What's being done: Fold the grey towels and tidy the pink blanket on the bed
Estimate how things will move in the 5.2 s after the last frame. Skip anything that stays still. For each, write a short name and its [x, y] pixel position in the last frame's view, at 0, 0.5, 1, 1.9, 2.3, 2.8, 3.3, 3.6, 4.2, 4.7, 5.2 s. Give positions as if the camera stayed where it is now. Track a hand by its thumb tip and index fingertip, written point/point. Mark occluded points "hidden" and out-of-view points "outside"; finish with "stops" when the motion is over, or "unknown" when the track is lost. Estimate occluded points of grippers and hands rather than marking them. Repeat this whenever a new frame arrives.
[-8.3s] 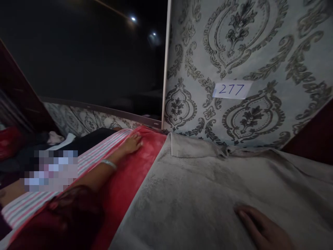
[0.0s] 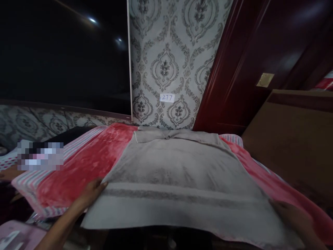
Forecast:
grey towel: [182, 181] [176, 174] [172, 167] [171, 163] [166, 159] [173, 162] [171, 163] [172, 163] [171, 158] [172, 153] [171, 154]
right hand: [272, 198]/[273, 206] [213, 164]/[211, 162] [188, 154]/[187, 151] [186, 151]/[185, 149] [188, 136]/[188, 131] [203, 140]/[205, 136] [210, 137]/[214, 134] [210, 135]/[211, 133] [201, 132]/[203, 129] [194, 135]/[193, 132] [185, 137]/[184, 133]

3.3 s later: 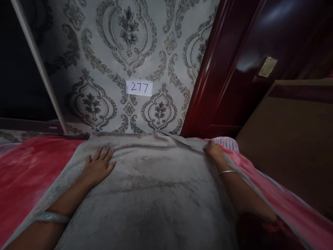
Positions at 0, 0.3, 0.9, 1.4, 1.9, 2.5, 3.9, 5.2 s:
grey towel: [153, 194] [155, 194] [153, 187] [154, 182] [153, 183] [150, 185] [154, 185] [155, 182]
left hand: [113, 162]/[113, 150] [113, 162]/[113, 151] [114, 162]/[113, 151] [93, 143]/[92, 141] [89, 138]/[88, 138] [147, 165]/[151, 154] [89, 140]/[96, 133] [128, 150]/[131, 142]
right hand: [206, 147]/[210, 142] [205, 145]/[206, 140] [193, 140]/[195, 135] [184, 145]/[182, 140] [172, 151]/[170, 143] [161, 161]/[157, 151] [185, 148]/[185, 140] [196, 154]/[197, 147]

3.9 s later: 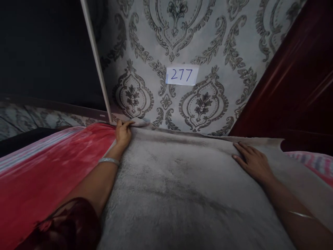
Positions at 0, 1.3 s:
left hand: [127, 128]/[133, 123] [161, 144]/[164, 136]
right hand: [234, 154]/[233, 144] [255, 168]/[254, 156]

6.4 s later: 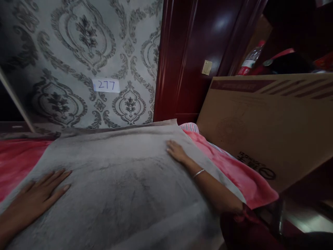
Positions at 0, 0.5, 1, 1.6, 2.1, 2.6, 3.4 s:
left hand: [62, 186]/[70, 170] [61, 191]/[68, 172] [64, 184]/[69, 172] outside/[56, 219] outside outside outside
right hand: [166, 149]/[165, 142] [177, 141]/[179, 138] [201, 162]/[202, 156] [211, 188]/[208, 176] unknown

